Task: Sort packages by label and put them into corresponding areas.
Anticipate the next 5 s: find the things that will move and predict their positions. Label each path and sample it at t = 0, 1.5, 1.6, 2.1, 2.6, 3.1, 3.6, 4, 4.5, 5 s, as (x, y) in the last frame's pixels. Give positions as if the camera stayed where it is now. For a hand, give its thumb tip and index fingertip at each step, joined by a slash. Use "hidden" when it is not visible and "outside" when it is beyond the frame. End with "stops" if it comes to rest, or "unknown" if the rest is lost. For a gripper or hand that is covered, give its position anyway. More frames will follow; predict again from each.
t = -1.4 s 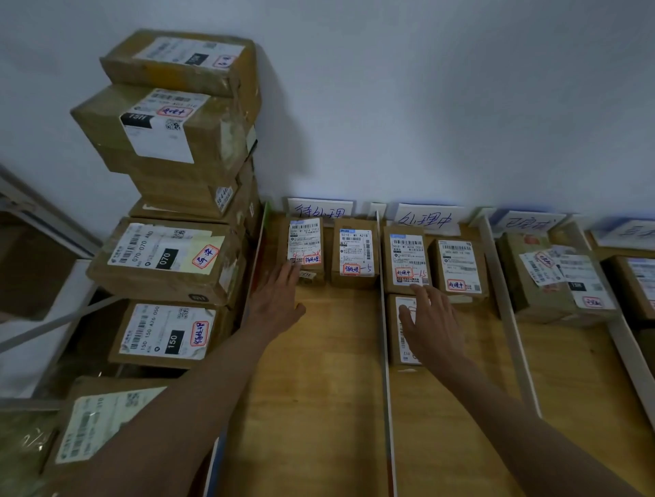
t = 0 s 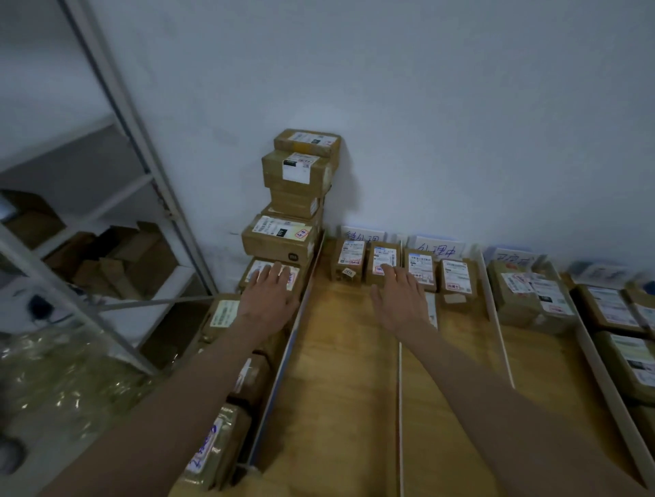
small brown box with wraparound label: (297, 172) (296, 167) (295, 168) (316, 215) (429, 280) (486, 340) (468, 338) (461, 325) (457, 336) (457, 336)
left hand: (296, 288)/(287, 261) (270, 151)/(269, 160) (268, 147)/(268, 154) (300, 175)/(300, 185) (369, 259)/(362, 251) (419, 311)/(408, 301) (424, 327)/(410, 316) (418, 320)/(407, 306) (411, 306)/(401, 292) (347, 263)/(334, 247)
right hand: (376, 283)/(385, 267) (319, 157)/(328, 165) (314, 157)/(336, 161) (332, 209)/(336, 223) (438, 286)/(441, 296) (502, 346)/(502, 358) (481, 344)/(482, 352) (470, 337)/(472, 343) (479, 310)/(485, 305) (428, 265)/(434, 252)

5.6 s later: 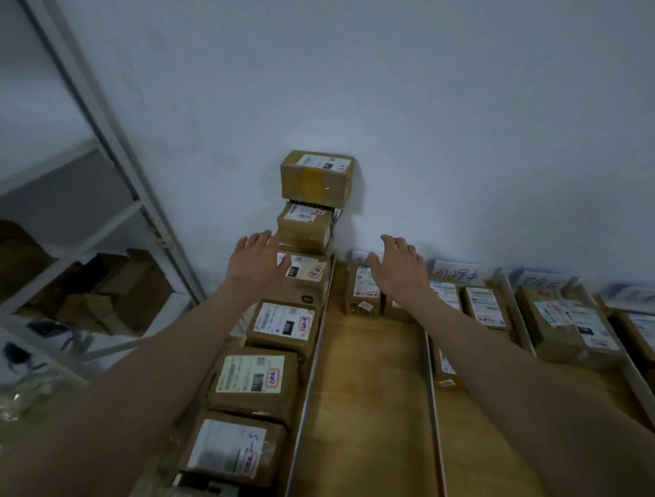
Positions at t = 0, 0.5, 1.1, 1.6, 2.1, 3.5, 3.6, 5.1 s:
brown box with yellow tape: (317, 177) (317, 177) (321, 175) (332, 180) (378, 259) outside outside outside
left hand: (287, 253)/(278, 235) (285, 179)/(275, 166) (296, 159)/(285, 164) (305, 145)/(302, 147) (344, 215)/(336, 213) outside outside outside
right hand: (374, 253)/(384, 237) (349, 184)/(362, 178) (346, 168)/(347, 176) (363, 168)/(371, 178) (403, 258)/(406, 268) outside outside outside

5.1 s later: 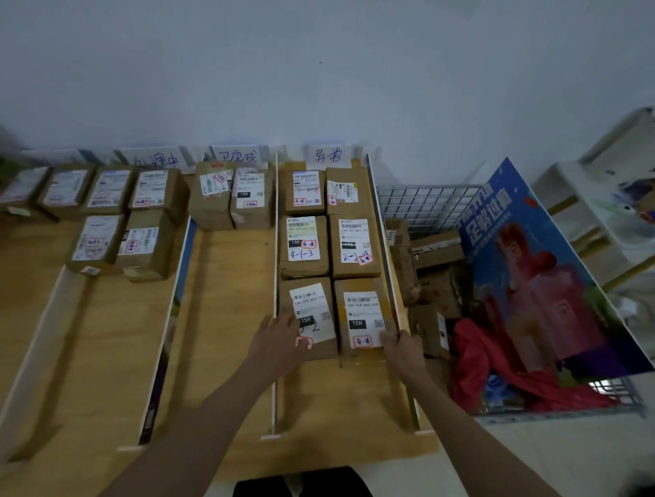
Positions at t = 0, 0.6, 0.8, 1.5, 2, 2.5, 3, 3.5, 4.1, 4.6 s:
left hand: (306, 336)/(299, 321) (295, 322)/(289, 303) (256, 286)/(244, 268) outside outside outside outside outside outside outside
right hand: (383, 331)/(386, 341) (382, 307)/(393, 304) (355, 263)/(362, 247) (48, 333)/(73, 303) outside outside outside outside outside outside

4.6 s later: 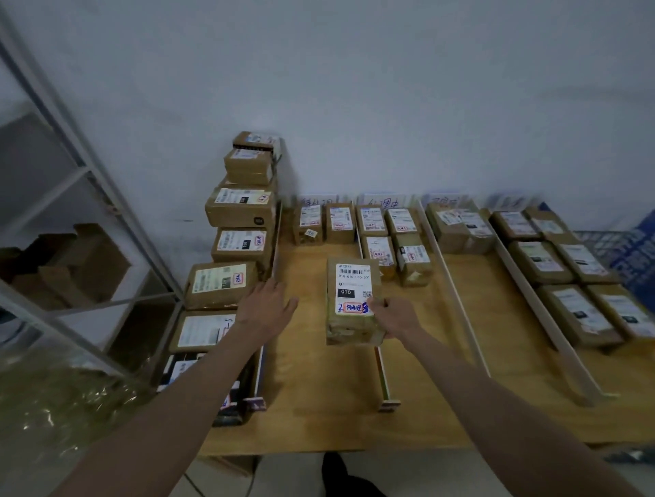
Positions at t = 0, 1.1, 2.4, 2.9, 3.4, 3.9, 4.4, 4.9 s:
taped brown box with 010 label and blue writing: (354, 301) (342, 253) stops
brown box with pale green label: (221, 284) (221, 284) (221, 284) (221, 284) (221, 283) (210, 274) (258, 289) (378, 311)
left hand: (297, 294)/(285, 285) (309, 254)/(302, 251) (266, 274)/(261, 272) (195, 279)/(190, 276) (199, 278)/(193, 284) (193, 254)/(188, 251) (241, 248)/(243, 248) (329, 282)/(324, 275)
right hand: (367, 297)/(371, 314) (349, 250)/(355, 260) (323, 267)/(331, 260) (253, 276)/(266, 270) (244, 284)/(248, 282) (225, 265)/(247, 263) (273, 282)/(282, 292) (398, 313)/(404, 327)

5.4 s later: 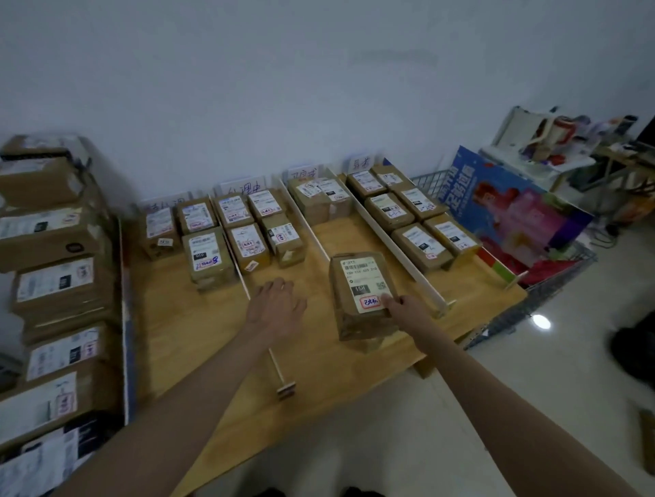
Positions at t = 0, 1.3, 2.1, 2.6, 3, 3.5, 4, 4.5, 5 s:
brown box with pale green label: (363, 295) (333, 228) stops
brown box with faded white label marked 5: (46, 405) (46, 405) (46, 405) (46, 405) (46, 405) (46, 405) (46, 405) (54, 399) (11, 388)
left hand: (304, 296)/(292, 285) (303, 231)/(291, 225) (297, 225)/(281, 217) (270, 294)/(251, 284) (186, 376)/(163, 366) (5, 446)/outside outside outside outside
right hand: (382, 293)/(386, 307) (346, 227)/(350, 236) (350, 204)/(353, 201) (330, 262)/(332, 247) (274, 320)/(275, 300) (132, 372)/(145, 349) (65, 385)/(87, 364) (64, 387)/(86, 356) (31, 367)/(65, 358)

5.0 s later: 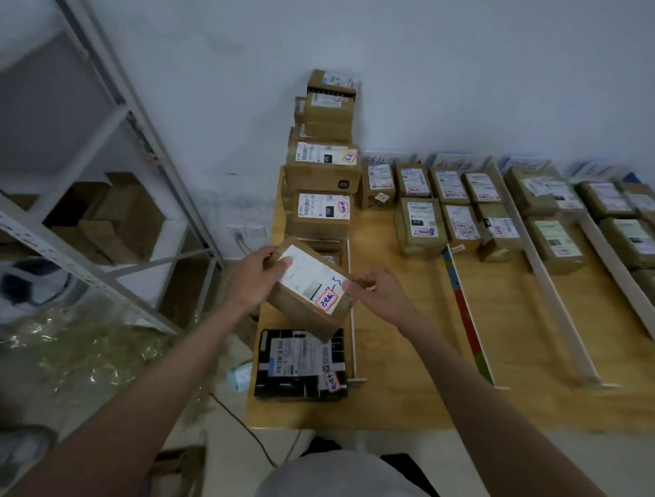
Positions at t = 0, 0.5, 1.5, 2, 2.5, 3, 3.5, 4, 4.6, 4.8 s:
brown box with faded white label marked 5: (310, 288) (355, 286) (641, 359) outside outside (610, 239) (596, 237) stops
left hand: (289, 258)/(283, 250) (346, 240)/(340, 224) (580, 339)/(554, 315) (627, 326)/(601, 301) (611, 273)/(587, 259) (595, 250)/(570, 244) (595, 250)/(564, 247) (605, 247)/(582, 237) (582, 329)/(553, 306) (563, 361)/(531, 334)
right hand: (345, 282)/(356, 282) (386, 293)/(386, 302) outside outside outside (633, 238)/(630, 248) (617, 243)/(617, 248) outside outside/(653, 300) (642, 359)/(635, 326)

